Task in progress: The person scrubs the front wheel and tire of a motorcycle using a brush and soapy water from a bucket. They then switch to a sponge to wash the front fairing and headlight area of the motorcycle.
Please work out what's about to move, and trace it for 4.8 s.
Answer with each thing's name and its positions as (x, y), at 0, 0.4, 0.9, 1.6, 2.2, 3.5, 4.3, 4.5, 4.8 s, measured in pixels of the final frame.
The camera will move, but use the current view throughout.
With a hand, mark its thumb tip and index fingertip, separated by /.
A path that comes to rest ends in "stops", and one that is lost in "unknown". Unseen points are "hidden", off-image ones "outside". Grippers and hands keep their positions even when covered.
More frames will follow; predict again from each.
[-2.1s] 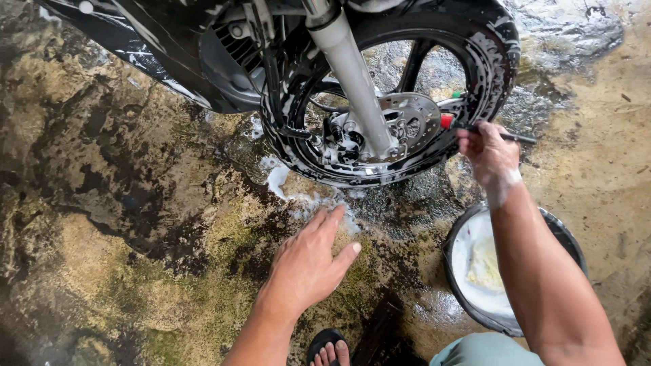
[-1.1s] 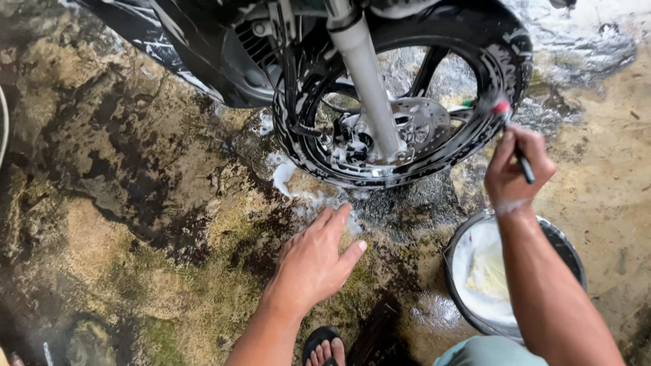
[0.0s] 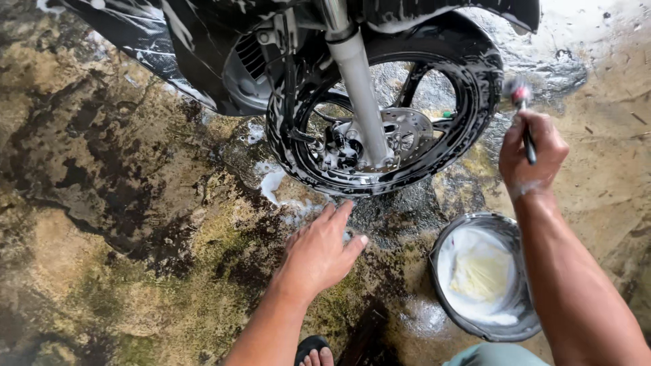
black detailing brush with red collar: (524, 120) (486, 127) (500, 155) (442, 87) (498, 131) (441, 177) (461, 152) (467, 155) (489, 173)
left hand: (360, 238)/(347, 207) (359, 236)/(345, 204) (352, 237)/(338, 204) (368, 239)/(353, 207) (368, 239)/(353, 205) (364, 235)/(349, 205) (370, 243)/(356, 212) (370, 239)/(356, 208) (389, 242)/(376, 208)
right hand: (521, 121)/(517, 115) (480, 138)/(476, 133) (502, 153)/(497, 149) (437, 94)/(429, 89) (498, 130)/(492, 127) (438, 192)/(436, 182) (456, 152)/(450, 151) (464, 157)/(458, 153) (486, 173)/(480, 171)

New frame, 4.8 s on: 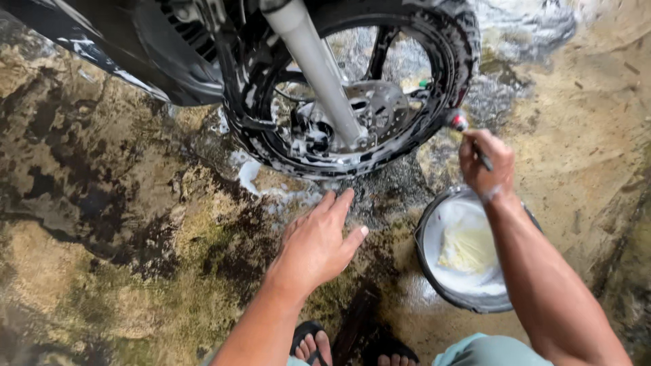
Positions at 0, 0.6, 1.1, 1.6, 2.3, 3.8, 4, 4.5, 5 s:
black detailing brush with red collar: (470, 140) (476, 139) (509, 93) (522, 129) (482, 237) (470, 254) (488, 232) (393, 52) (382, 64)
left hand: (359, 229)/(346, 192) (348, 234)/(330, 195) (352, 232)/(335, 192) (359, 224)/(343, 192) (359, 230)/(345, 197) (352, 233)/(337, 199) (348, 233)/(333, 198) (332, 236)/(318, 201) (318, 230)/(303, 193)
right hand: (467, 141)/(460, 139) (485, 133)/(479, 133) (519, 85)/(515, 93) (529, 124)/(522, 122) (485, 237)/(481, 234) (467, 249)/(462, 250) (493, 226)/(485, 228) (387, 53)/(379, 36) (377, 66)/(369, 60)

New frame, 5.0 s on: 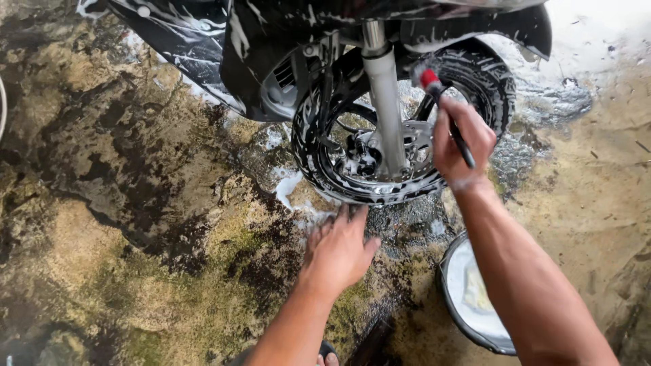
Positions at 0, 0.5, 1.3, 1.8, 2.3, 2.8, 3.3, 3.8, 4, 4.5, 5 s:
black detailing brush with red collar: (445, 113) (486, 113) (456, 106) (433, 98) (480, 121) (447, 97) (457, 119) (482, 120) (462, 115) (464, 104) (448, 145)
left hand: (375, 236)/(362, 204) (370, 233)/(356, 201) (375, 237)/(360, 198) (370, 233)/(356, 203) (360, 230)/(349, 199) (363, 236)/(348, 200) (361, 234)/(344, 198) (362, 237)/(346, 200) (364, 236)/(348, 198) (356, 233)/(338, 197) (342, 233)/(324, 197)
right hand: (440, 114)/(434, 109) (488, 114)/(483, 106) (463, 102)/(460, 97) (432, 94)/(429, 87) (481, 117)/(479, 112) (448, 87)/(440, 89) (466, 113)/(460, 111) (486, 112)/(480, 110) (464, 109)/(454, 107) (466, 99)/(464, 93) (459, 139)/(449, 136)

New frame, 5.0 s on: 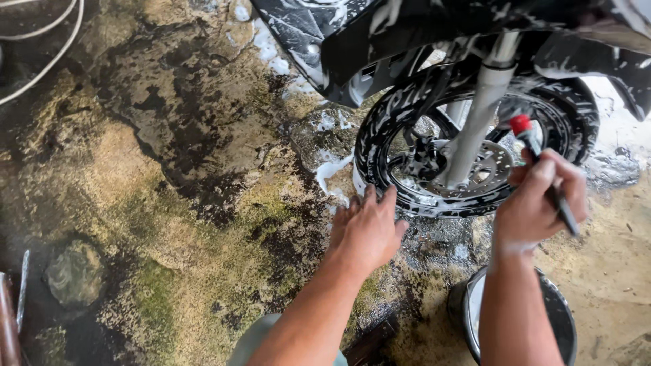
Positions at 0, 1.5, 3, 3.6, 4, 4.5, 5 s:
black detailing brush with red collar: (540, 167) (422, 150) (462, 139) (462, 130) (459, 119) (467, 142) (468, 168)
left hand: (404, 224)/(390, 185) (387, 210)/(377, 182) (386, 209)/(375, 178) (382, 208)/(371, 178) (384, 210)/(374, 181) (388, 207)/(378, 179) (389, 207)/(381, 176)
right hand: (555, 163)/(544, 158) (416, 155)/(413, 149) (468, 134)/(458, 128) (458, 129)/(449, 122) (450, 120)/(439, 116) (469, 139)/(455, 136) (451, 164)/(442, 167)

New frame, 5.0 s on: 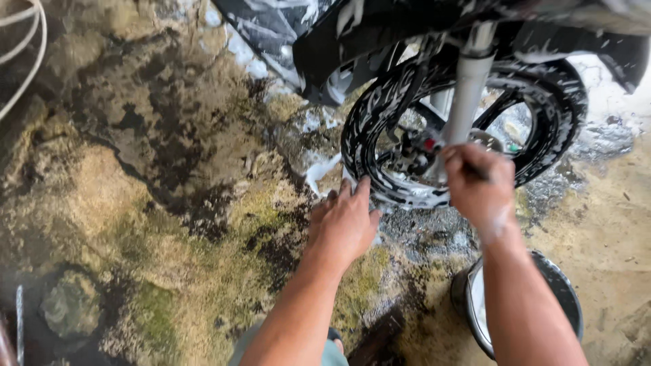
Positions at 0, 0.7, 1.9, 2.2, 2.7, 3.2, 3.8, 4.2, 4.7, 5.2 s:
black detailing brush with red collar: (453, 160) (448, 178) (472, 179) (461, 211) (576, 297) (534, 316) (573, 280) (557, 194) (588, 184) (611, 156)
left hand: (375, 211)/(364, 177) (381, 207)/(371, 176) (360, 192)/(353, 170) (389, 204)/(379, 184) (457, 245)/(446, 235) (464, 241)/(457, 220) (485, 225)/(469, 202) (471, 209)/(451, 185) (462, 234)/(436, 204) (485, 269)/(451, 229)
right hand: (434, 157)/(426, 162) (448, 171)/(437, 169) (471, 175)/(459, 167) (462, 205)/(453, 201) (583, 292)/(576, 292) (538, 311)/(533, 315) (571, 272)/(561, 272) (557, 192)/(554, 190) (591, 184)/(589, 178) (617, 155)/(608, 151)

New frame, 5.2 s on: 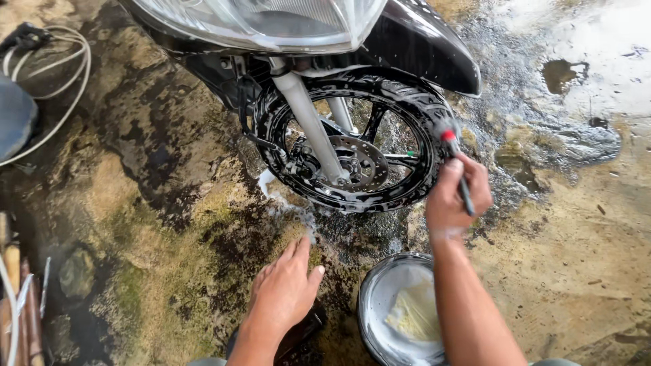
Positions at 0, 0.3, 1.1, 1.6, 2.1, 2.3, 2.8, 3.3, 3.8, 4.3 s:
black detailing brush with red collar: (456, 166) (415, 135) (372, 141) (363, 140) (274, 138) (267, 149) (283, 146) (283, 149) (291, 135) (299, 137)
left hand: (318, 265)/(305, 228) (329, 273)/(308, 239) (299, 250)/(281, 223) (287, 242)/(273, 215) (263, 241)/(250, 223) (261, 242)/(248, 223) (259, 244)/(247, 224) (271, 239)/(256, 219) (280, 247)/(265, 227) (289, 242)/(278, 227)
right hand: (459, 165)/(455, 160) (416, 135)/(412, 122) (365, 132)/(360, 123) (369, 133)/(366, 127) (277, 132)/(267, 128) (268, 143)/(263, 140) (282, 142)/(275, 141) (281, 144)/(276, 144) (289, 130)/(283, 129) (300, 131)/(294, 131)

